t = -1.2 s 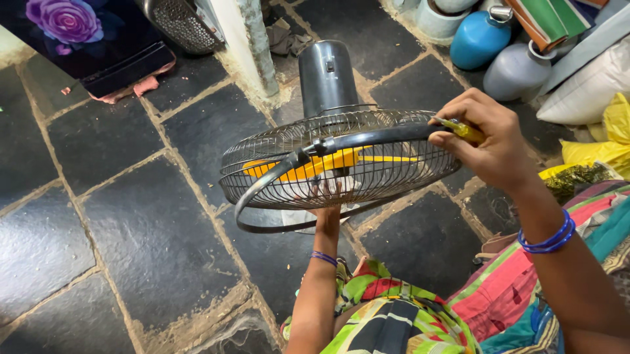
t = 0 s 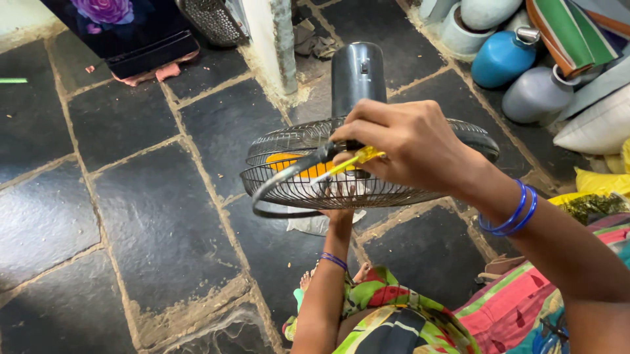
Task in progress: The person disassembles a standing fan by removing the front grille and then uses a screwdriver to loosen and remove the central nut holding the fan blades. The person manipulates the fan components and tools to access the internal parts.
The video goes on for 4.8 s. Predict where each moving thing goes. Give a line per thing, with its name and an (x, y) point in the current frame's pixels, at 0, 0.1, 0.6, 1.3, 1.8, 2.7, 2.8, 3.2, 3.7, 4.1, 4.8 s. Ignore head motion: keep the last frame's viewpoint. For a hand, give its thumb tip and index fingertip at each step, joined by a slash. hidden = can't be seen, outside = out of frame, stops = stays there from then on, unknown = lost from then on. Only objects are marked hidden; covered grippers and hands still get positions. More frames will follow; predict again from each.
yellow-handled screwdriver: (356, 159) (355, 150) (335, 143) (403, 138) (432, 142) (470, 155) (470, 152) (479, 151) (496, 154) (540, 177) (540, 175)
black plastic grille rim ring: (340, 148) (337, 142) (325, 145) (357, 142) (362, 144) (376, 145) (374, 145) (380, 145) (381, 150) (366, 155) (371, 145)
left hand: (311, 193)/(328, 176) (312, 194)/(329, 179) (313, 195)/(326, 178) (308, 199)/(326, 192) (302, 199)/(322, 181) (303, 193)/(317, 176) (362, 193)/(340, 173) (366, 196)/(351, 180) (364, 197)/(351, 181) (364, 197)/(354, 182) (364, 200)/(358, 187)
right hand: (350, 159)/(339, 137) (341, 150)/(339, 129) (336, 148)/(328, 128) (389, 152)/(383, 129) (409, 156)/(400, 120) (444, 159)/(438, 130) (444, 158)/(436, 131) (445, 160)/(441, 132) (459, 160)/(461, 132) (506, 179)/(509, 154) (503, 173)/(511, 156)

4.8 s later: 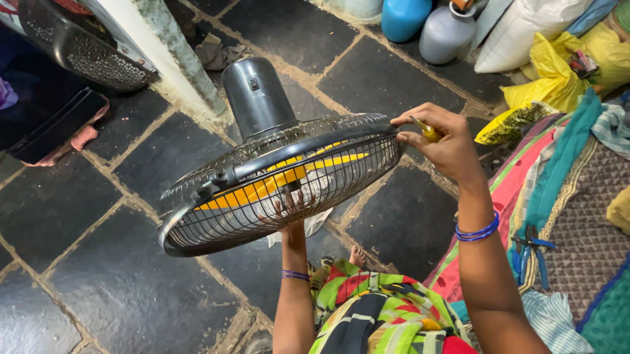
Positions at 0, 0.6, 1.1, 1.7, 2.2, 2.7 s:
yellow-handled screwdriver: (427, 131) (433, 139) (429, 143) (437, 137) (424, 138) (424, 137)
left hand: (316, 198)/(303, 189) (315, 195)/(303, 187) (317, 197)/(306, 187) (317, 196)/(303, 189) (290, 198)/(295, 182) (285, 208)/(302, 185)
right hand: (398, 140)/(398, 122) (408, 143)/(407, 124) (407, 144)/(406, 133) (418, 140)/(411, 123) (394, 145)/(391, 125) (393, 144)/(390, 129)

